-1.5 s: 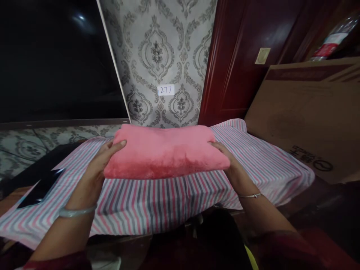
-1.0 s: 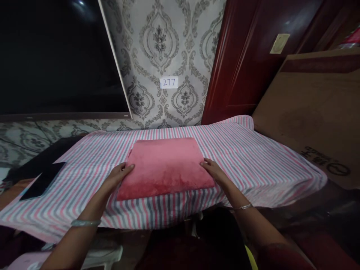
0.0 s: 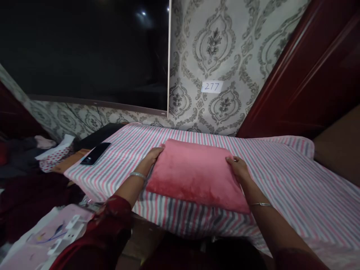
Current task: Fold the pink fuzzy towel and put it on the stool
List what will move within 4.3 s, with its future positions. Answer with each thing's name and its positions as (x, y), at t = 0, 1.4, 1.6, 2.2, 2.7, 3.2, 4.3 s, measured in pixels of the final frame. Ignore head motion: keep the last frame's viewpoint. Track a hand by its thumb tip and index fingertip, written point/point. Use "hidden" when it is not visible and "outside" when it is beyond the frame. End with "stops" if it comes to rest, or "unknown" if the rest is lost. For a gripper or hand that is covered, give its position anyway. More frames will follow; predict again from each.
left hand: (169, 149)/(165, 150) (164, 149)/(163, 144) (164, 150)/(163, 145) (162, 147)/(161, 145) (168, 147)/(169, 143) (173, 153)/(173, 146) (157, 179)/(164, 180)
right hand: (225, 158)/(225, 159) (168, 153)/(158, 150) (172, 153)/(166, 154) (176, 155)/(170, 152) (176, 156)/(169, 152) (177, 154)/(171, 150) (173, 154)/(166, 150)

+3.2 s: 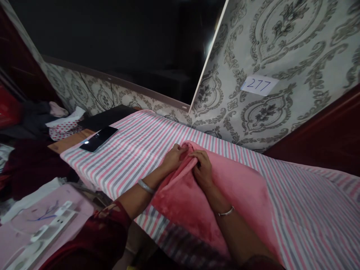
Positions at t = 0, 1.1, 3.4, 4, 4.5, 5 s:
pink fuzzy towel: (218, 194) (220, 196) (203, 183) (208, 186) stops
left hand: (189, 158)/(190, 150) (167, 198)/(176, 198) (194, 144)/(190, 144) (189, 142)/(182, 145) (188, 146)/(186, 145) (190, 153)/(187, 153)
right hand: (195, 162)/(188, 157) (188, 160)/(181, 153) (256, 170)/(256, 177) (256, 182)/(253, 185) (257, 184)/(251, 188) (258, 188)/(252, 190)

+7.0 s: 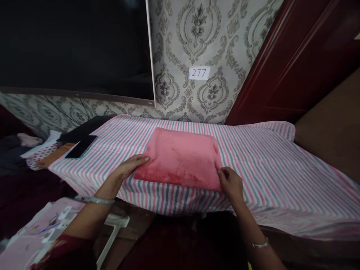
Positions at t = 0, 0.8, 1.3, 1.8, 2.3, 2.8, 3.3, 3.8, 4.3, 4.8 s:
left hand: (150, 160)/(151, 160) (150, 165)/(149, 161) (164, 157)/(161, 143) (170, 163)/(168, 150) (171, 151)/(168, 139) (172, 153)/(168, 141) (169, 162)/(168, 151) (169, 170)/(169, 157) (168, 169)/(168, 156) (170, 167)/(172, 156)
right hand: (219, 169)/(219, 172) (222, 178)/(224, 184) (201, 158)/(204, 147) unknown

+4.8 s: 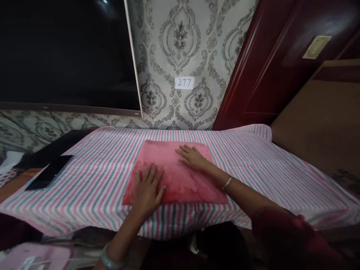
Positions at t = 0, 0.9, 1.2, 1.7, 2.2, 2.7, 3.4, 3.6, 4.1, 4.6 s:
left hand: (165, 184)/(166, 171) (187, 197)/(192, 182) (186, 196)/(191, 180) (207, 203)/(211, 185) (207, 205)/(210, 188) (210, 206)/(212, 187) (164, 180)/(161, 168) (163, 188)/(160, 172) (200, 199)/(206, 181) (201, 182)/(204, 171)
right hand: (177, 158)/(174, 150) (176, 149)/(173, 144) (178, 149)/(176, 141) (191, 158)/(187, 150) (193, 146)/(192, 143) (198, 156)/(197, 148) (202, 181)/(198, 171) (216, 187)/(212, 174) (218, 186)/(220, 172) (231, 179)/(224, 173)

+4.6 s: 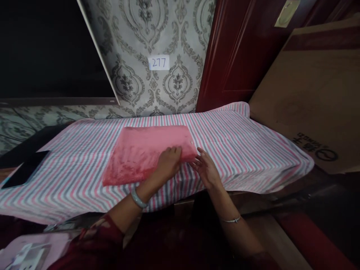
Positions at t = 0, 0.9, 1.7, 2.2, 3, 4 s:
pink fuzzy towel: (152, 153) (160, 125) (142, 136) (144, 155) (145, 157) (139, 155)
left hand: (178, 160)/(181, 150) (123, 83)/(120, 79) (97, 111)/(89, 105) (104, 165)/(103, 160) (94, 164)/(94, 164) (127, 159)/(122, 149)
right hand: (201, 152)/(197, 149) (209, 148)/(189, 145) (178, 142)/(178, 137) (170, 151)/(170, 148) (174, 158)/(178, 148) (151, 165)/(150, 152)

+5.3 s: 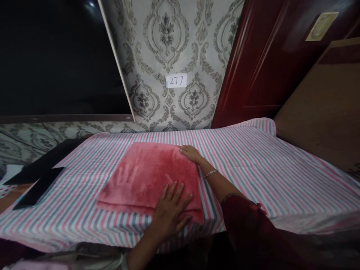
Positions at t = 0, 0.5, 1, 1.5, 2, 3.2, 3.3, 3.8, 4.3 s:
left hand: (189, 214)/(192, 195) (184, 212)/(188, 196) (159, 197)/(159, 182) (161, 197)/(159, 183) (142, 192)/(137, 178) (138, 196)/(135, 183) (133, 196)/(130, 183) stops
right hand: (179, 150)/(177, 147) (168, 161)/(164, 154) (161, 164)/(157, 155) (162, 156)/(163, 148) (140, 179)/(134, 170) (133, 168)/(129, 160) (129, 179)/(123, 171) (126, 165)/(127, 157) (130, 155)/(130, 150)

